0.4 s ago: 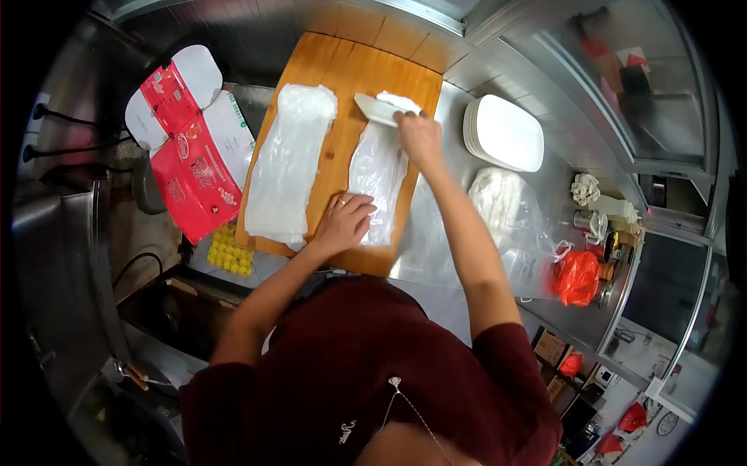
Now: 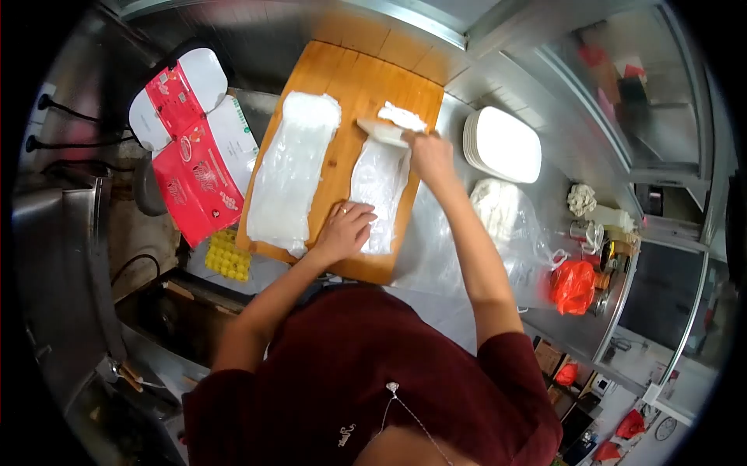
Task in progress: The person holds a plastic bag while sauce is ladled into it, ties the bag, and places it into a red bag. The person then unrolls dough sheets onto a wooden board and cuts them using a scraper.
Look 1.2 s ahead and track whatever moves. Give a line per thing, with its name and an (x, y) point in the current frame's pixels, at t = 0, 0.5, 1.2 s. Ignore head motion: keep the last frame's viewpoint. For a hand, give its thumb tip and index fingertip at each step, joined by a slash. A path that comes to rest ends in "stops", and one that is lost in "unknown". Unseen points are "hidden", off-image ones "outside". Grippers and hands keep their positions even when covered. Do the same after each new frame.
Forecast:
white dough scraper: (383, 132) (380, 132) (370, 161)
right hand: (417, 146)/(406, 139) (415, 147)/(401, 139) (402, 175)/(398, 176)

